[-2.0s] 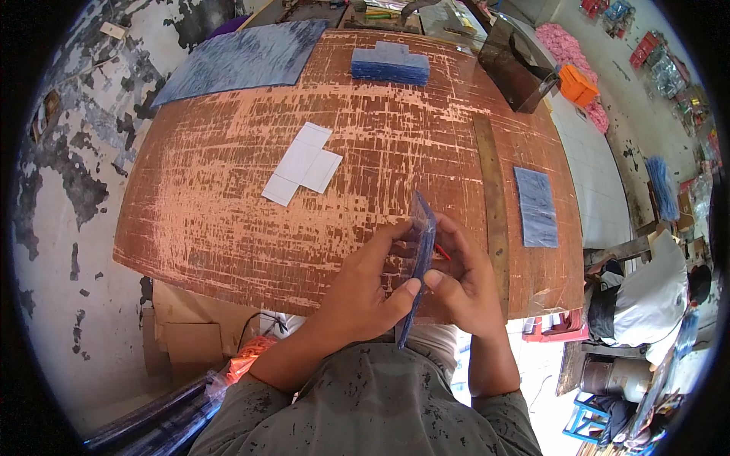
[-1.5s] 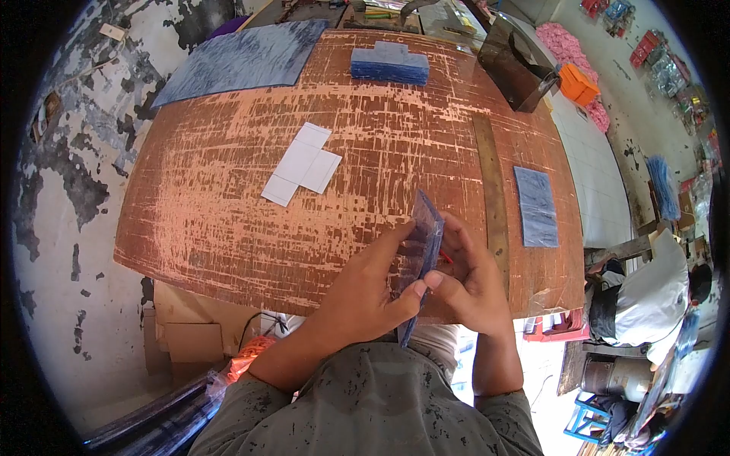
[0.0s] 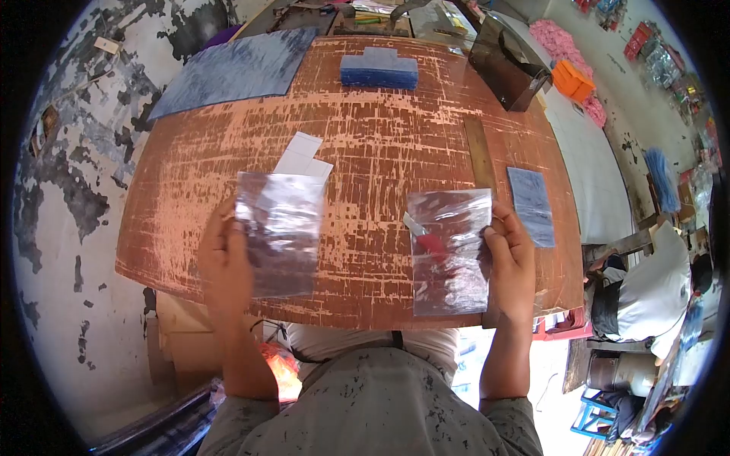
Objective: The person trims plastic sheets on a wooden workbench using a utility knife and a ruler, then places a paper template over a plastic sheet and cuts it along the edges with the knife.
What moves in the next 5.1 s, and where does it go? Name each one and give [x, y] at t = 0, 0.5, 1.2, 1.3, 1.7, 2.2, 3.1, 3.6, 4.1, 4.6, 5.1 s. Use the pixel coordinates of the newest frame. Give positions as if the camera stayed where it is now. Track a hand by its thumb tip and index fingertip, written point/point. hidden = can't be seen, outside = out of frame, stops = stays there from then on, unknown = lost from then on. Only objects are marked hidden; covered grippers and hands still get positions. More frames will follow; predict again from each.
clear plastic sheets: [278, 234] [219, 230] stops
clear plastic sheets: [451, 251] [397, 275] [391, 283] [392, 281] [394, 283] [388, 251] [392, 258] stops
white paper template: [299, 166] [299, 166] [299, 166] [299, 166] [299, 166] [299, 166] [299, 166] [296, 169] [297, 171] [330, 191] [385, 254]
red utility knife: [433, 245] [433, 245] [431, 246] [431, 245] [440, 245] [458, 221] [468, 215] stops
left hand: [239, 224]/[241, 197] [189, 215]/[189, 200] [366, 319]/[360, 241] [368, 318]/[351, 227] [367, 320]/[368, 235] [369, 296]/[349, 224] [301, 241]/[283, 197] [283, 197]/[272, 162] [281, 197]/[267, 165] [288, 206]/[290, 172] [363, 277]/[368, 252]
right hand: [487, 231]/[483, 205] [400, 247]/[393, 235] [454, 279]/[456, 250] [457, 281]/[457, 248] [466, 277]/[467, 243] [469, 254]/[476, 232] [450, 271]/[451, 246] [432, 283]/[419, 259] [456, 274]/[452, 256] [432, 290]/[431, 265] [405, 286]/[407, 251]

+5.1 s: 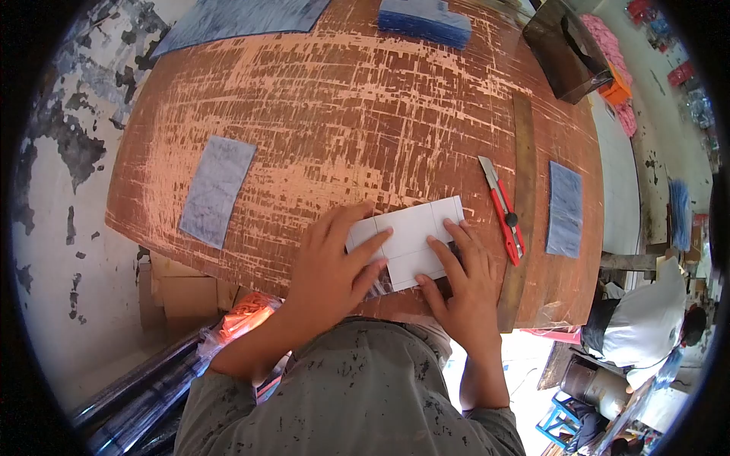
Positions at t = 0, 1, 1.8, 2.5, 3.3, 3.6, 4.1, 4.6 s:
left hand: [377, 262]/[388, 235] [382, 294]/[377, 262] [380, 295]/[377, 262] unknown

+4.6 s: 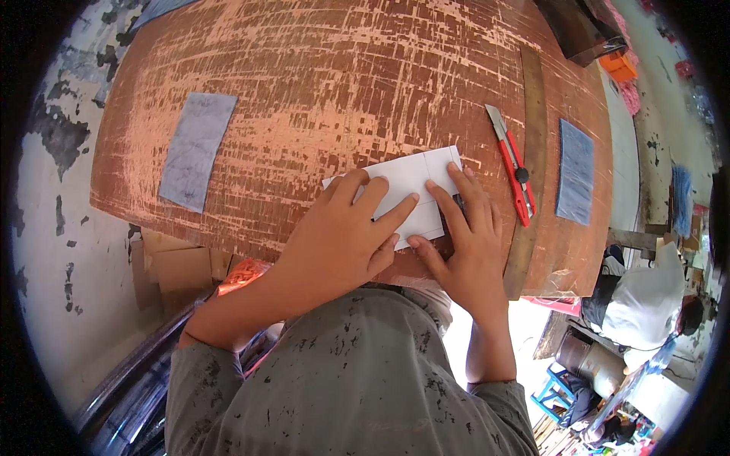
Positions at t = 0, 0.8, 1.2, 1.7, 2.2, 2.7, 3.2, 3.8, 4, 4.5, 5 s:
red utility knife: [512, 164] [512, 164] [511, 161] [509, 228] [454, 251] [451, 251] [452, 249] [454, 262] [455, 266] [457, 277] [521, 271]
left hand: [384, 239]/[417, 201] [396, 236]/[414, 197] [396, 235]/[432, 195] [397, 237]/[430, 195] [400, 239]/[430, 194] unknown
right hand: [415, 238]/[433, 184] [443, 224]/[448, 183] [516, 188]/[532, 165] [499, 256]/[517, 220] [448, 291]/[466, 240] [444, 286]/[465, 233] [448, 287]/[465, 231] [454, 303]/[470, 248] [455, 305]/[471, 252] [455, 317]/[472, 265] [517, 281]/[526, 248]

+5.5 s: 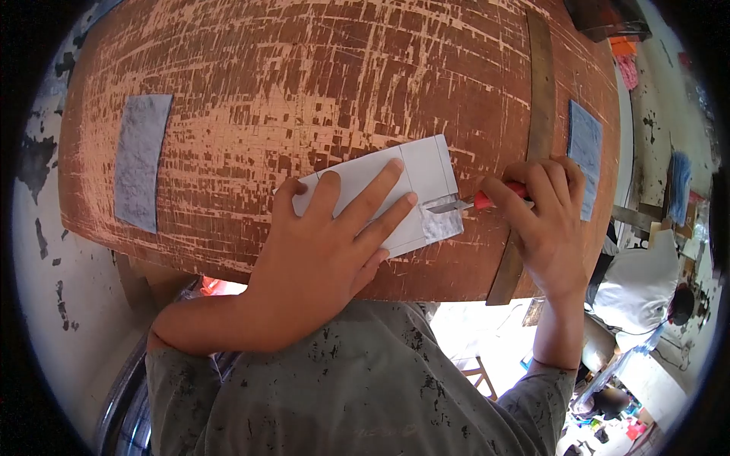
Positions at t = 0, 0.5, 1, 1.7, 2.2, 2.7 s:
red utility knife: [490, 198] [483, 193] [482, 195] [485, 193] [499, 187] [509, 181]
right hand: [508, 210]/[490, 183] [496, 205]/[478, 177] [494, 209]/[478, 179] [503, 205]/[487, 178] [515, 197]/[496, 173] [530, 189]/[510, 166]

